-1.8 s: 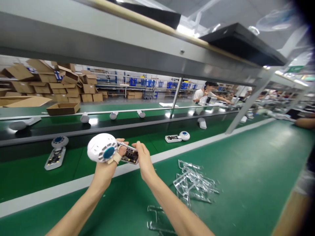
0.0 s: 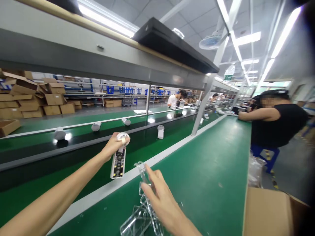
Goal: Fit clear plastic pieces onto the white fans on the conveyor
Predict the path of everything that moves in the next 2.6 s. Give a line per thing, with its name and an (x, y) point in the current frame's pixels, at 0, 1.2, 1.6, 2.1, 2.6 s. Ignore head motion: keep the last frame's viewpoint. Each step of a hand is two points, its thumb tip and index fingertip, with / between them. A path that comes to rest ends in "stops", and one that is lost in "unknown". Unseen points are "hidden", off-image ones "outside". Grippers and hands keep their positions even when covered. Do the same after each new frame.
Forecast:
white handheld fan: (120, 154) (103, 165) (58, 158) (43, 167) hidden
white handheld fan: (160, 132) (160, 132) (160, 132) (145, 139) (144, 133)
clear plastic piece: (143, 176) (122, 172) (63, 168) (46, 174) hidden
clear plastic piece: hidden outside outside outside (186, 179)
left hand: (132, 139)/(126, 137) (121, 160)/(119, 156) (71, 151)/(61, 154) (142, 140)/(136, 134) (138, 136)/(139, 136)
right hand: (145, 182)/(144, 164) (134, 150)/(126, 165) outside unknown

